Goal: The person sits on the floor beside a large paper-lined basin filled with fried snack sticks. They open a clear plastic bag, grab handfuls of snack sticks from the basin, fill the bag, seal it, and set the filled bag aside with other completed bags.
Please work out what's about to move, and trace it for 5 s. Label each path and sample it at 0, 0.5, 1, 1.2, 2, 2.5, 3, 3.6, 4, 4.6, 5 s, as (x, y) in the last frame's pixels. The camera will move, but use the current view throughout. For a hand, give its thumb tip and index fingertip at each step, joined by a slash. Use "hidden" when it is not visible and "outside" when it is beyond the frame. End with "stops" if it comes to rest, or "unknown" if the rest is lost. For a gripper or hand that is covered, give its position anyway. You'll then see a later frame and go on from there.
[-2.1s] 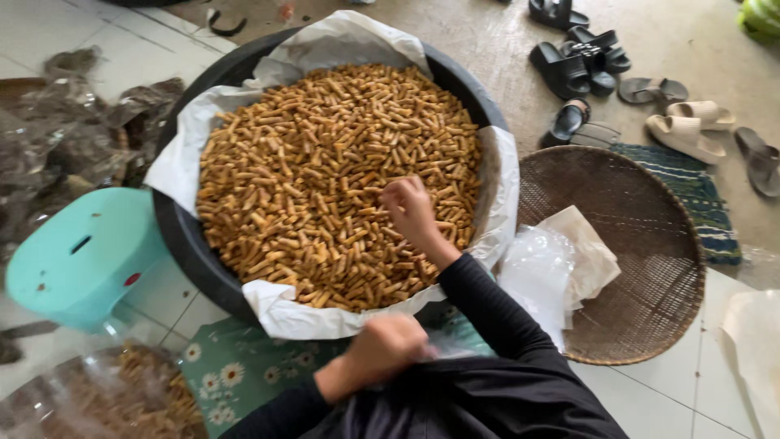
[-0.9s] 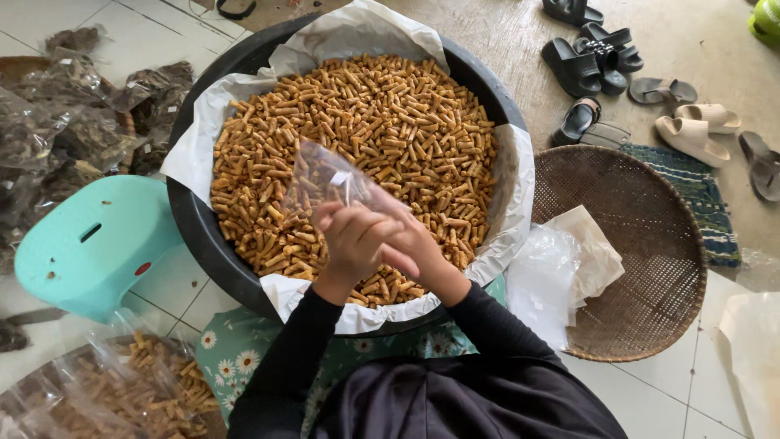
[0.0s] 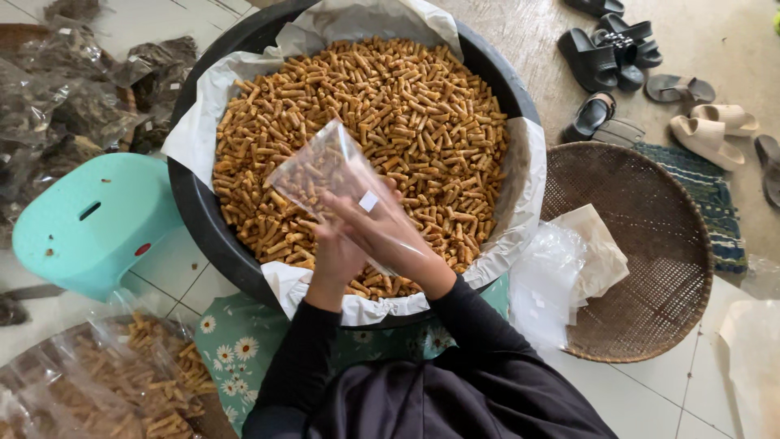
clear plastic bag: (341, 193) (271, 176) (391, 146) (390, 151) (369, 145) (356, 140) (321, 143) (338, 135) (351, 128) (347, 137) (340, 139)
handful of fried snack sticks: hidden hidden hidden hidden (441, 99) (359, 126) (321, 143) (326, 145) (337, 152) hidden hidden
left hand: (328, 228)/(366, 170) (178, 145)/(201, 121) (319, 125)/(342, 136) (325, 143)/(349, 146) (296, 161)/(337, 148) (293, 165)/(336, 145) (254, 160)/(290, 130) (265, 156)/(307, 123) (277, 159)/(324, 130) (276, 156)/(314, 123) (285, 141)/(301, 122)
right hand: (339, 230)/(323, 197) (448, 164)/(457, 154) (439, 211)/(456, 181) (438, 213)/(455, 177) (422, 121)/(427, 104) (376, 98)/(364, 83) (360, 216)/(362, 185) (387, 204)/(386, 191) (394, 65)/(406, 60) (434, 61)/(382, 85) (409, 215)/(404, 201)

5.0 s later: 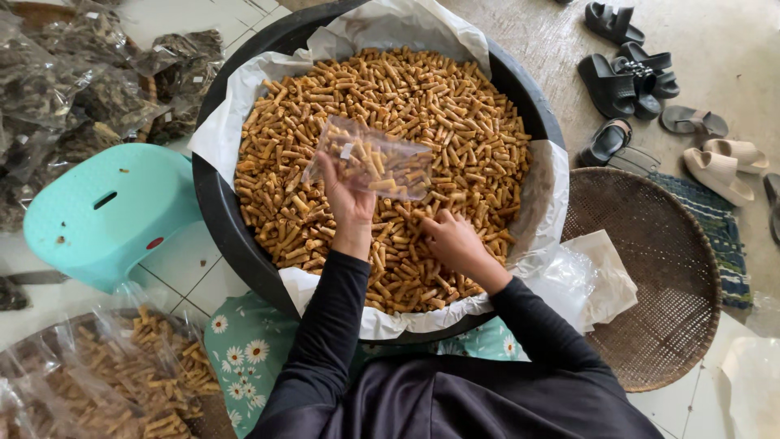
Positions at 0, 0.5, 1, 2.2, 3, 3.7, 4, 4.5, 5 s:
clear plastic bag: (372, 161) (380, 162) (123, 328) hidden hidden hidden hidden hidden hidden
clear plastic bag: hidden hidden hidden hidden hidden (260, 135) (282, 168) (346, 173) (347, 184)
clear plastic bag: hidden hidden hidden hidden hidden (260, 134) (254, 159) stops
clear plastic bag: hidden hidden hidden hidden hidden (260, 141) (265, 178) stops
left hand: (316, 159)/(334, 141) (333, 172)/(346, 156) (105, 359)/(93, 328) (476, 352)/(491, 357) (504, 349)/(511, 350) (227, 150)/(236, 144) (275, 194)/(278, 193) (351, 200)/(332, 197) (381, 238)/(378, 229)
right hand: (431, 241)/(427, 225) (409, 146)/(401, 137) (384, 190)/(390, 177) (411, 196)/(417, 180) (418, 200)/(417, 189) (412, 200)/(413, 190) (409, 200)/(410, 190) (380, 209)/(371, 200) (370, 246)/(366, 227)

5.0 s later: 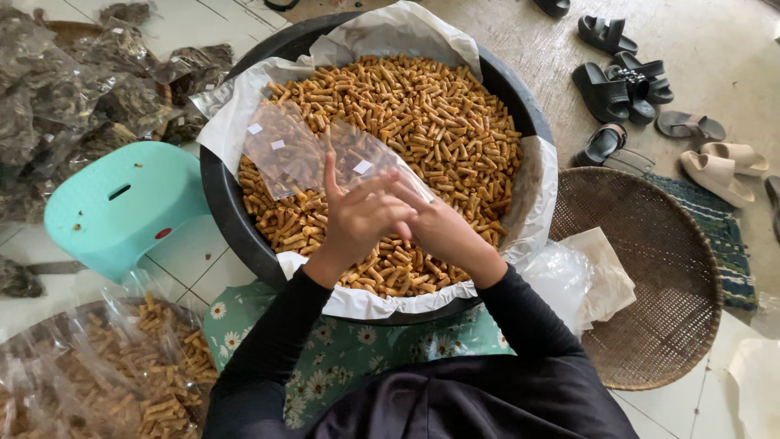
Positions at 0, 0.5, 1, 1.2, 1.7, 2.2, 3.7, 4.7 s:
clear plastic bag: (372, 165) (380, 160) (406, 193) (420, 198) (349, 165) (388, 172) (375, 172) (387, 169)
left hand: (410, 219)/(406, 209) (372, 160)/(391, 144) (377, 178)/(372, 128) (392, 197)/(399, 139) (283, 146)/(296, 131) (330, 169)/(353, 169) (322, 181)/(352, 164) (330, 180)/(363, 172)
right hand: (396, 234)/(391, 214) (413, 210)/(377, 180) (396, 239)/(376, 204) (401, 216)/(395, 178) (421, 247)/(422, 217) (435, 265)/(419, 229) (445, 135)/(438, 128) (421, 265)/(396, 249)

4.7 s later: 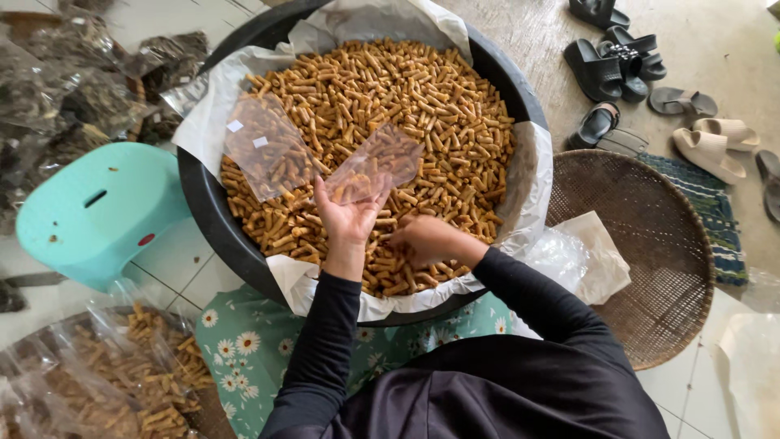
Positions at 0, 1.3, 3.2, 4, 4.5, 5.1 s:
clear plastic bag: (375, 163) (344, 184) outside outside hidden hidden
clear plastic bag: (256, 137) (256, 137) (256, 137) (256, 137) (258, 136) (343, 113)
left hand: (316, 177)/(351, 167) (289, 177)/(309, 159) outside (169, 220)/(150, 218) (288, 144)/(275, 125) (349, 120)/(342, 125)
right hand: (414, 261)/(388, 246) (404, 224)/(398, 213) (400, 171)/(399, 167) (383, 175)/(384, 169) (378, 179)/(376, 170) (371, 181)/(363, 158)

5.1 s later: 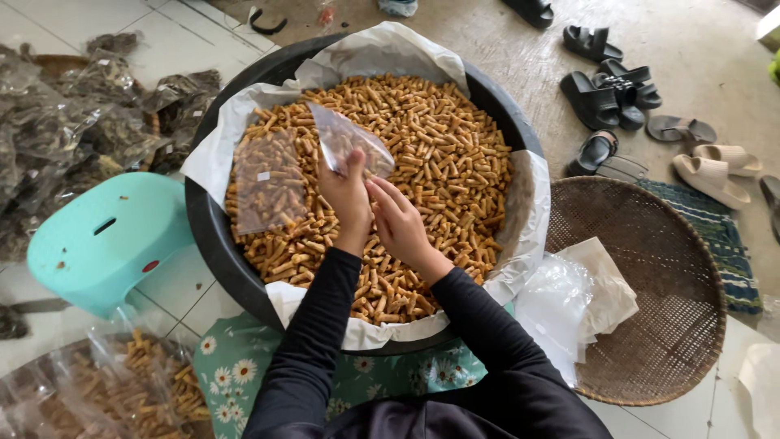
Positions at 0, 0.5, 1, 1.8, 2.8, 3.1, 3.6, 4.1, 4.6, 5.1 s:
clear plastic bag: (351, 141) (349, 154) (425, 121) (272, 177) (325, 171) (336, 166) (360, 156) (367, 163) (355, 160) (341, 170)
handful of fried snack sticks: hidden hidden hidden hidden hidden hidden (450, 136) (384, 104) (348, 173) (337, 166)
left hand: (357, 149)/(350, 153) (385, 171)/(373, 148) (403, 186)/(371, 155) (209, 175)/(203, 155) (267, 159)/(288, 144) (275, 159)/(301, 145) (308, 164)/(341, 156) (318, 172)/(352, 169) (301, 170)/(330, 156) (304, 150)/(319, 142)
right hand: (379, 208)/(371, 184) (404, 186)/(407, 158) (411, 183)/(424, 149) (353, 264)/(334, 241) (321, 303)/(304, 269) (329, 299)/(316, 277) (435, 153)/(429, 147) (368, 123)/(368, 98) (405, 100)/(392, 95) (361, 241)/(350, 211)

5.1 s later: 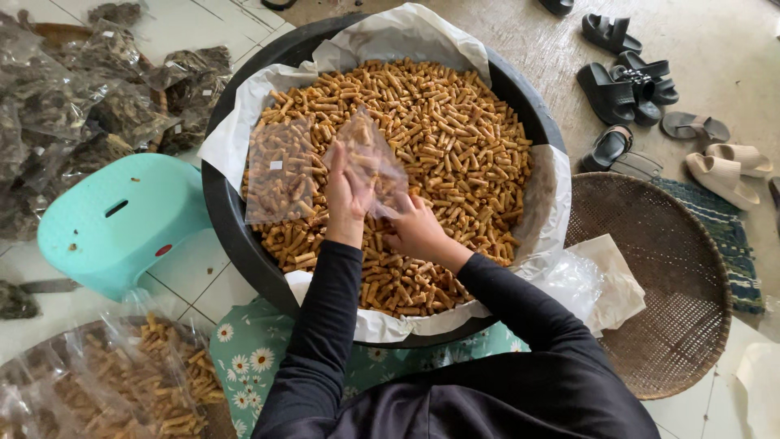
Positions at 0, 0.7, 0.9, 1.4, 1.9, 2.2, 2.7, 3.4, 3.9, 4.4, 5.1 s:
clear plastic bag: (369, 165) (376, 160) (354, 150) outside outside hidden hidden hidden hidden hidden hidden
clear plastic bag: (279, 172) (279, 172) (279, 172) (279, 172) (279, 172) (279, 172) (259, 157) (402, 152) (383, 192) (347, 207) (330, 233)
left hand: (333, 143)/(347, 135) (346, 165)/(355, 152) (330, 158)/(339, 142) outside outside (151, 275)/(133, 269) (318, 119)/(296, 108) (393, 162)/(385, 146) (402, 215)/(401, 209) (409, 278)/(418, 245) (327, 267)/(360, 216)
right hand: (387, 239)/(377, 208) (421, 150)/(411, 136) (385, 147)/(359, 136) (324, 186)/(312, 171) (324, 156)/(327, 151) (368, 158)/(370, 149) (407, 174)/(408, 164) (435, 176)/(426, 158) (427, 216)/(420, 209) (418, 270)/(398, 252) (381, 292)/(344, 271)

